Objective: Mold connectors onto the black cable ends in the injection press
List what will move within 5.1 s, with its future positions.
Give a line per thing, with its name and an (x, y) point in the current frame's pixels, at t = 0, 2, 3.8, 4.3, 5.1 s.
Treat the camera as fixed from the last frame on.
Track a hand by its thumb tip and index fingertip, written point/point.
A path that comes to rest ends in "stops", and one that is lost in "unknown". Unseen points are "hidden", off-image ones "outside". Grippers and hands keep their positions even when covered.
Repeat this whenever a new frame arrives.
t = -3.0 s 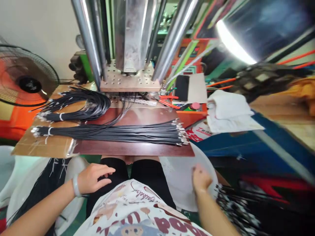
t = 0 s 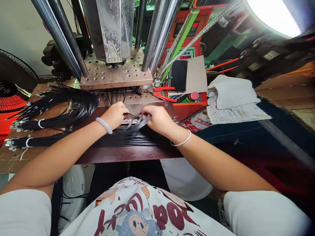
slotted metal jig bar: (130, 121) (133, 126) (130, 127) (138, 122) (132, 124)
small bunch of black cables: (116, 98) (116, 98) (116, 98) (116, 98) (113, 110)
small bunch of black cables: (138, 125) (140, 136) (138, 137) (134, 138) (135, 138)
left hand: (125, 115)/(129, 116) (126, 120)/(131, 121) (119, 116)/(121, 118) (122, 121)/(124, 124) (103, 75)/(107, 74)

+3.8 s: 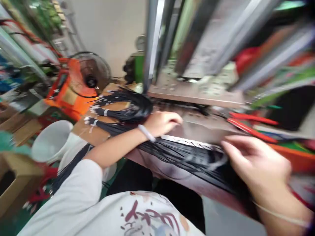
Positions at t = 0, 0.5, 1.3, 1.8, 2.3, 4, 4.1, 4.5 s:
slotted metal jig bar: (190, 142) (202, 141) (188, 140) (188, 140) (188, 140) (185, 89) (185, 90) (186, 88)
slotted metal jig bar: hidden hidden (182, 92) (191, 106) (196, 115) stops
small bunch of black cables: (191, 108) (191, 108) (168, 117) (187, 125) (183, 122) hidden hidden hidden
small bunch of black cables: (199, 157) (194, 155) (196, 156) (196, 156) (196, 156) (172, 112) stops
left hand: (179, 125)/(181, 129) (183, 132)/(183, 135) (173, 81)/(177, 81) (181, 104)/(177, 107) (173, 97)/(175, 105) unknown
right hand: (225, 143)/(227, 143) (236, 140)/(236, 139) unknown

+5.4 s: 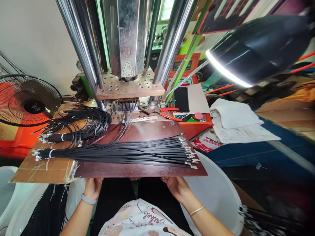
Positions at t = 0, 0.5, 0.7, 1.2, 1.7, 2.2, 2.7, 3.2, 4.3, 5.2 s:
slotted metal jig bar: (142, 119) (142, 119) (142, 119) (142, 119) (142, 119) (142, 119) (142, 119) (142, 119) (148, 142) (156, 140)
small bunch of black cables: hidden hidden hidden hidden (156, 131) (161, 134) (139, 135) (128, 125) (146, 152) (153, 152)
left hand: (94, 170)/(94, 165) (97, 173)/(102, 170) (114, 193)/(119, 185) (142, 150)/(142, 141) (147, 143)/(139, 142) (168, 139)/(157, 142) (158, 129)/(160, 132) (149, 119)/(147, 118) (144, 135)/(151, 138) (148, 140)/(149, 143)
right hand: (177, 172)/(170, 169) (168, 177)/(163, 182) (158, 189)/(155, 190) (151, 121)/(149, 120) (180, 157)/(180, 151) (167, 130)/(160, 126) (144, 123)/(143, 120) (147, 133)/(146, 124) (156, 141)/(150, 143) (167, 137)/(161, 134)

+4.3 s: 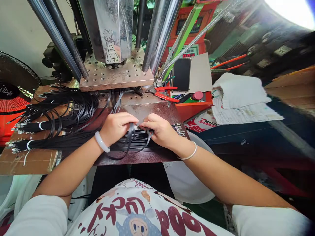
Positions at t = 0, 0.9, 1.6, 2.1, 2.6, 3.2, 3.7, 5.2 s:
slotted metal jig bar: (138, 127) (148, 124) (140, 126) (148, 124) (135, 126) (138, 126) (141, 126) (137, 126)
small bunch of black cables: (115, 102) (115, 102) (115, 102) (115, 102) (115, 102) (115, 102) (115, 102) (132, 112)
small bunch of black cables: (134, 139) (141, 140) (137, 140) (141, 140) (134, 141) (137, 142) stops
left hand: (131, 121)/(139, 124) (136, 126)/(138, 130) (132, 124)/(135, 127) (131, 129)/(136, 131) (109, 123)/(117, 120) (125, 125)/(128, 127) (121, 127)/(130, 121) (114, 101)/(112, 97)
right hand: (146, 127)/(139, 129) (157, 122)/(150, 119) (155, 125)/(148, 127) (164, 133)/(162, 129) (160, 123)/(155, 124) (157, 126)/(151, 128) (159, 119)/(158, 114) (130, 88)/(134, 93)

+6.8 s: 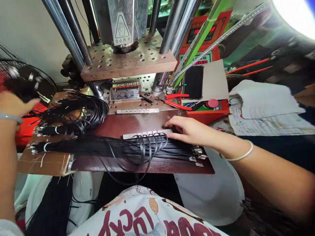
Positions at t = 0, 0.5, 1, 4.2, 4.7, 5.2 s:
slotted metal jig bar: (147, 134) (132, 97) (127, 89) hidden hidden hidden
curved tied bundle of black cables: (84, 123) (84, 123) (84, 123) (84, 123) (84, 123) (57, 118)
small bunch of black cables: (148, 149) (134, 117) (123, 110) (126, 109) stops
right hand: (167, 133)/(166, 130) (150, 98)/(147, 98) (139, 90)/(133, 83) unknown

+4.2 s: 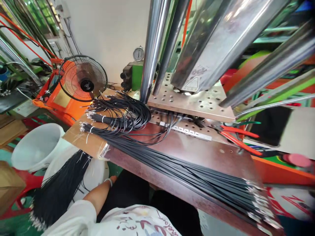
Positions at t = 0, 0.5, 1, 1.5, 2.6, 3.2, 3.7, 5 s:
curved tied bundle of black cables: (125, 120) (125, 120) (116, 105) (113, 105) (152, 118) stops
small bunch of black cables: hidden hidden hidden hidden hidden (243, 166) (210, 143) (180, 127)

